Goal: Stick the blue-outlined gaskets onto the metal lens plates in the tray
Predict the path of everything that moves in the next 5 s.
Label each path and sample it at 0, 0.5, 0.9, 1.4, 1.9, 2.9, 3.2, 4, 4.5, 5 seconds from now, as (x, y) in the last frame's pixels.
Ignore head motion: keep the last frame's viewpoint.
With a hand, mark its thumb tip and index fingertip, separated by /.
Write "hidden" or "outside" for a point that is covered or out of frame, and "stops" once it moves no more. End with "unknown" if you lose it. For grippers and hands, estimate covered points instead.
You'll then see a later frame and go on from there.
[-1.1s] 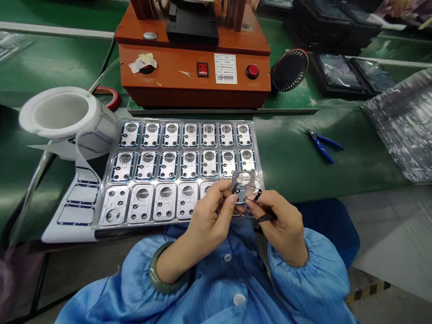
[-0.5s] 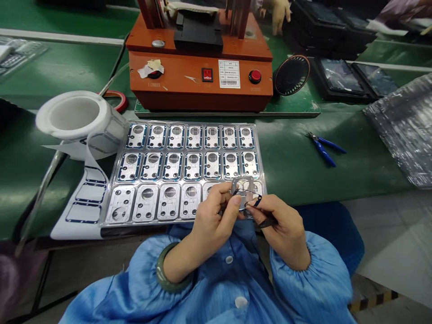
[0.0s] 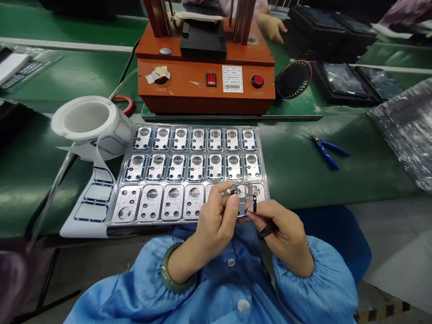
metal lens plate with blue gasket: (243, 200) (241, 202) (241, 204) (242, 203) (239, 204) (247, 219) (248, 220) (250, 226) (251, 230) (250, 225)
black tweezers: (267, 229) (266, 231) (265, 233) (262, 239) (265, 221) (278, 215) (278, 212) (279, 211) (275, 211) (284, 218)
left hand: (236, 198)/(237, 188) (232, 196)/(239, 191) (233, 195)/(238, 192) (235, 194)/(239, 193) (232, 193)/(236, 195) (243, 203)/(242, 213) (245, 204)/(244, 213) (248, 210)/(247, 217) (249, 217)/(250, 222) (246, 209)/(245, 217)
right hand: (252, 216)/(251, 219) (251, 217)/(250, 220) (251, 224)/(251, 225) (253, 220)/(251, 211) (252, 215)/(250, 212) (260, 205)/(258, 217) (258, 204)/(258, 216) (255, 205)/(257, 215) (252, 209)/(261, 221) (259, 212)/(261, 223)

